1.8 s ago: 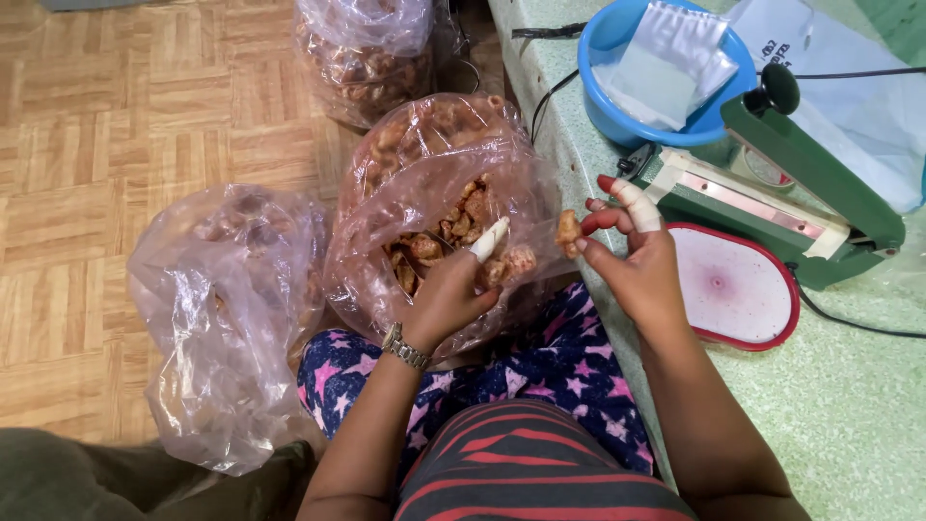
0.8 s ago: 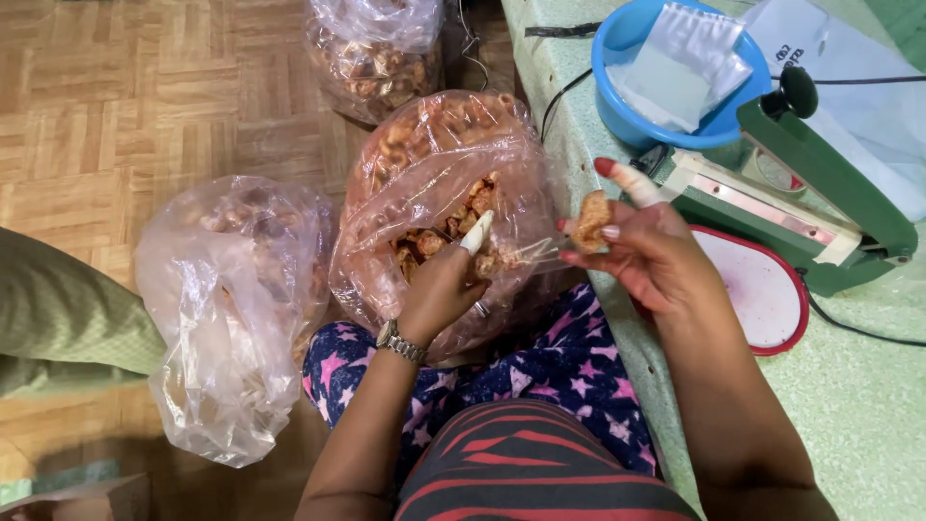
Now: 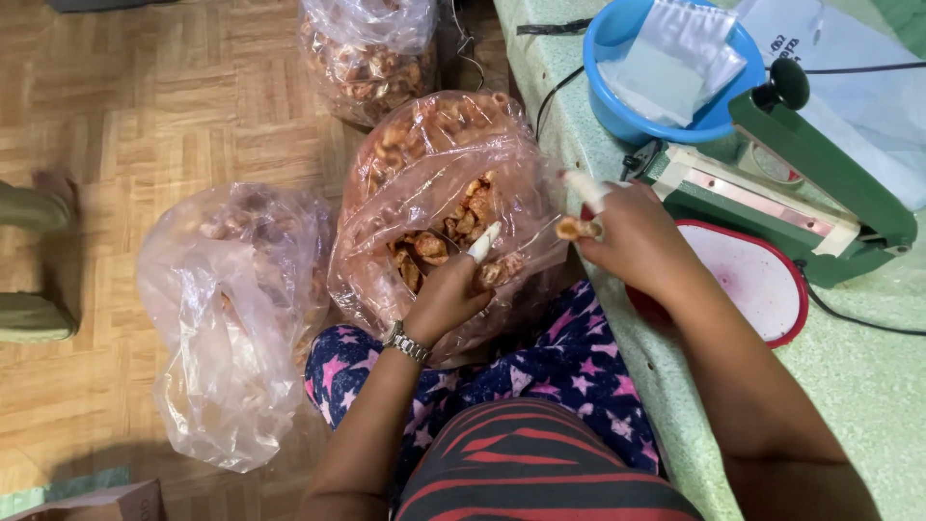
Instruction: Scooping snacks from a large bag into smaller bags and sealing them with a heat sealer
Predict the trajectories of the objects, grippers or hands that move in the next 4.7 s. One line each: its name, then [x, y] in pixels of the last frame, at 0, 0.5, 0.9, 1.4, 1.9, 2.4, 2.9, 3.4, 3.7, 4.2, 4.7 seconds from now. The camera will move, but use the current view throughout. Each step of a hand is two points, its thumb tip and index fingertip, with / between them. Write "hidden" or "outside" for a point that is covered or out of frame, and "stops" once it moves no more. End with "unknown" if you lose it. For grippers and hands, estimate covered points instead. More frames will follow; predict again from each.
small clear snack bag: [515, 263] [547, 245] [760, 217] [779, 226] [775, 229] [682, 206] [674, 236] [712, 249] [713, 230] [713, 240] [722, 239]
green heat sealer: [781, 200] [781, 200] [781, 200] [781, 200] [781, 200] [781, 200] [781, 200] [761, 177] [774, 165] [790, 165] [805, 149]
left hand: [492, 302]/[475, 280] [548, 293]/[535, 205] [743, 283]/[775, 153] [839, 189]/[860, 140] [848, 195]/[867, 170] [606, 139]/[590, 98] [639, 150]/[660, 116] [693, 139]/[725, 140] [697, 129]/[735, 117] [812, 69]/[759, 92] [827, 35]/[778, 91]
right hand: [577, 249]/[578, 222] [617, 217]/[656, 140] [789, 247]/[876, 173] [829, 200]/[889, 153] [829, 202]/[885, 154] [697, 110]/[693, 99] [721, 129]/[713, 131] [760, 166]/[735, 157] [766, 153]/[744, 142] [762, 146]/[766, 159] [774, 149]/[763, 160]

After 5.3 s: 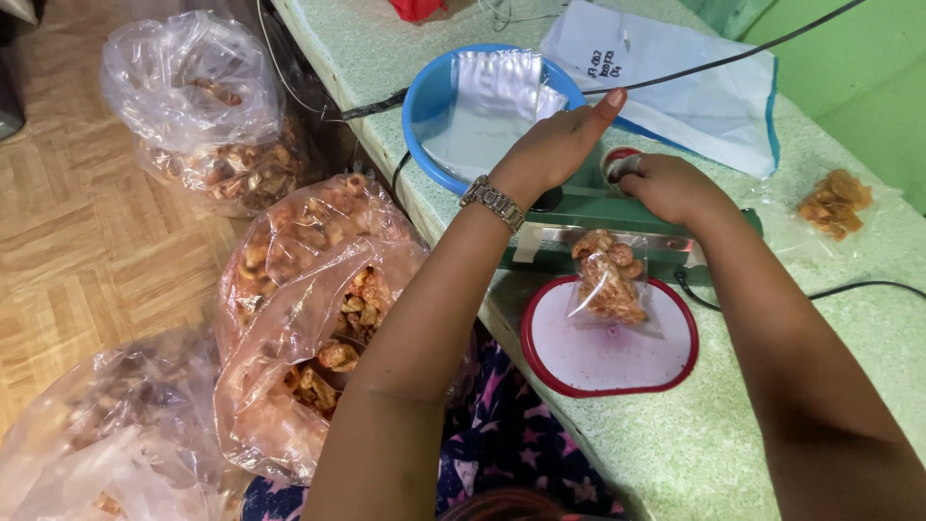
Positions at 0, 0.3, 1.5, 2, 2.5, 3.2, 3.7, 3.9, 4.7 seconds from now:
small clear snack bag: [608, 276] [605, 273] [584, 315] [859, 395] hidden hidden hidden hidden hidden
small clear snack bag: hidden hidden hidden hidden hidden [455, 126] [185, 401] [181, 482] [175, 480]
metal scoop: [344, 391] [344, 391] [344, 391] hidden hidden hidden [345, 359] [355, 347] [364, 376]
green heat sealer: [628, 232] [625, 232] [615, 217] stops
left hand: [616, 98]/[604, 143] [622, 97]/[606, 120] [542, 276]/[477, 223] [476, 206]/[487, 179] [483, 183]/[488, 161] [450, 118]/[431, 100] [191, 404]/[191, 381] [186, 465]/[149, 457] [189, 481]/[159, 470]
right hand: [627, 184]/[617, 189] [628, 183]/[618, 180] [591, 341]/[594, 277] [903, 425]/[879, 340] outside [634, 437]/[614, 384] [392, 375]/[390, 360] [391, 371]/[400, 355] [397, 342]/[400, 344]

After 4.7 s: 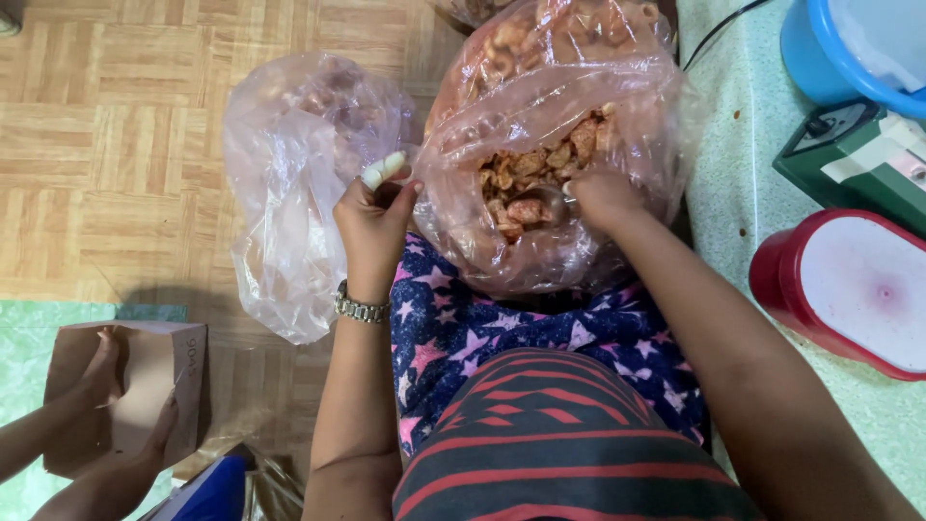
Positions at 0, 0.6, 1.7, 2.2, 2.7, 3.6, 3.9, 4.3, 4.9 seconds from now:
small clear snack bag: [411, 181] [433, 194] [504, 177] [529, 186] [528, 184] [534, 192] [546, 193] [551, 198] [561, 199]
metal scoop: [538, 207] [519, 214] [578, 196] [581, 201] [570, 200] [565, 203] [569, 207] [575, 214] [587, 225]
puffy golden snack piece: hidden hidden hidden hidden hidden hidden [568, 159] [590, 148] [606, 129]
left hand: [419, 190]/[405, 165] [444, 192]/[441, 179] [503, 182]/[495, 177] [523, 179]/[499, 123] [523, 182]/[517, 177] [530, 181]/[519, 175] [544, 189]/[531, 188] [548, 187]/[536, 163] [555, 198]/[557, 201]
right hand: [583, 194]/[582, 198] [558, 234]/[558, 226] [592, 243]/[602, 215] [593, 251]/[600, 218] [590, 247]/[592, 219] [576, 200]/[593, 174] [555, 162]/[587, 126] [620, 147]/[603, 138] [623, 143]/[639, 136]

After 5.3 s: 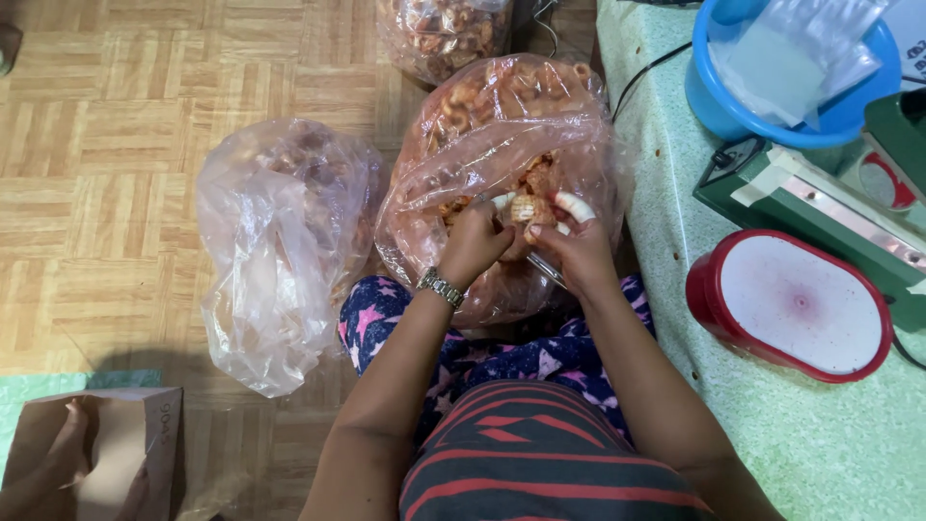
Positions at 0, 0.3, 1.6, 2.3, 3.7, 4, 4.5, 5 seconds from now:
small clear snack bag: [515, 237] [523, 240] [515, 240] [504, 255] [483, 252] [412, 247] [390, 244] [427, 243]
metal scoop: [535, 258] [535, 258] [535, 258] [535, 258] [535, 258] [504, 238] [508, 233] [565, 216]
left hand: [507, 234]/[499, 226] [527, 246]/[520, 222] [528, 240]/[527, 183] [504, 256]/[521, 209] [454, 265]/[438, 218] [388, 254]/[374, 230] [365, 266]/[348, 243] [386, 259]/[376, 220]
right hand: [535, 229]/[556, 196] [527, 246]/[542, 207] [522, 222]/[520, 193] [531, 225]/[537, 163] [537, 235]/[553, 181] [538, 259]/[546, 248] [543, 272]/[545, 247] [624, 258]/[621, 221]

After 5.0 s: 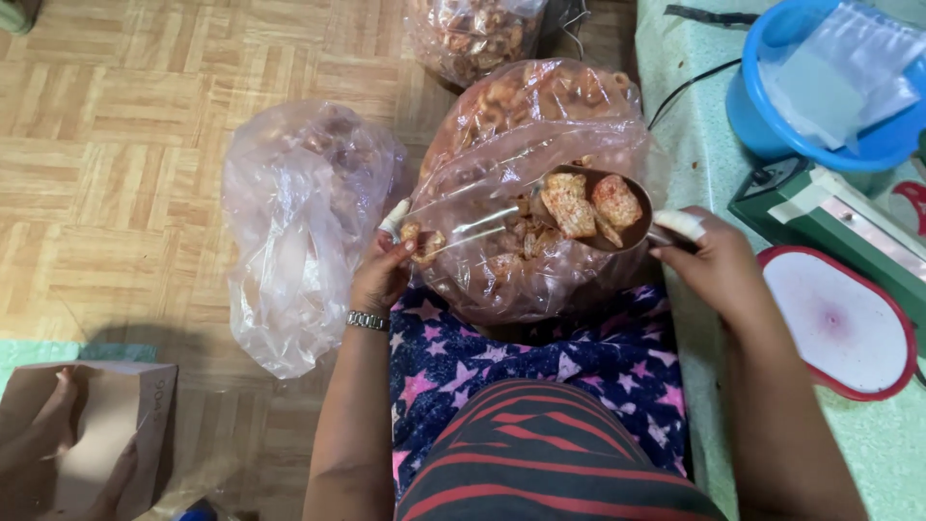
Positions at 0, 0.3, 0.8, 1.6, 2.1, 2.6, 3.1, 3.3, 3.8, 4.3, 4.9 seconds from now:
small clear snack bag: [456, 232] [493, 232] [509, 226] [506, 214] [509, 234] [539, 237] [539, 247] [545, 243] [556, 233] [554, 245] [564, 245]
metal scoop: [608, 211] [609, 214] [614, 186] [562, 236] [512, 214] stops
left hand: [415, 243]/[405, 205] [457, 244]/[453, 203] [472, 237]/[473, 208] [459, 232]/[460, 217] [469, 241]/[457, 199] [487, 250]/[473, 191] [485, 251]/[470, 191] [493, 254]/[477, 188] [519, 264]/[504, 185] [511, 261]/[499, 188] [528, 258]/[514, 185]
right hand: [653, 260]/[653, 223] [700, 227]/[692, 212] [735, 162]/[722, 171] [602, 270]/[613, 261] [587, 216]/[604, 174] [607, 245]/[618, 201] [602, 255]/[613, 210] [612, 249]/[631, 206] [613, 230]/[641, 193] [612, 250]/[639, 202] [611, 252]/[630, 205]

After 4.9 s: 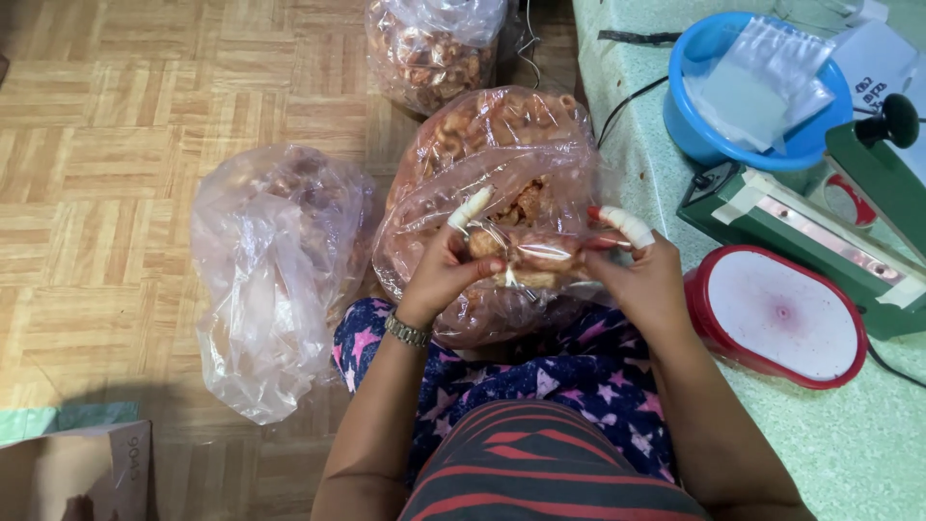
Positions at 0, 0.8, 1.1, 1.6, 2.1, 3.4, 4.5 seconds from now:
small clear snack bag: [530, 258] [516, 282] [514, 336] [498, 331] [523, 322] [448, 338] [471, 306]
left hand: [497, 273]/[478, 203] [437, 262]/[475, 229] [523, 351]/[550, 296] [507, 312]/[523, 288] [543, 311]/[540, 254] [453, 354]/[447, 302] [494, 353]/[475, 281]
right hand: [575, 260]/[587, 214] [575, 274]/[573, 226] [544, 311]/[551, 294] [543, 311]/[541, 281] [518, 280]/[523, 236] [479, 252]/[479, 240] [507, 234]/[517, 204]

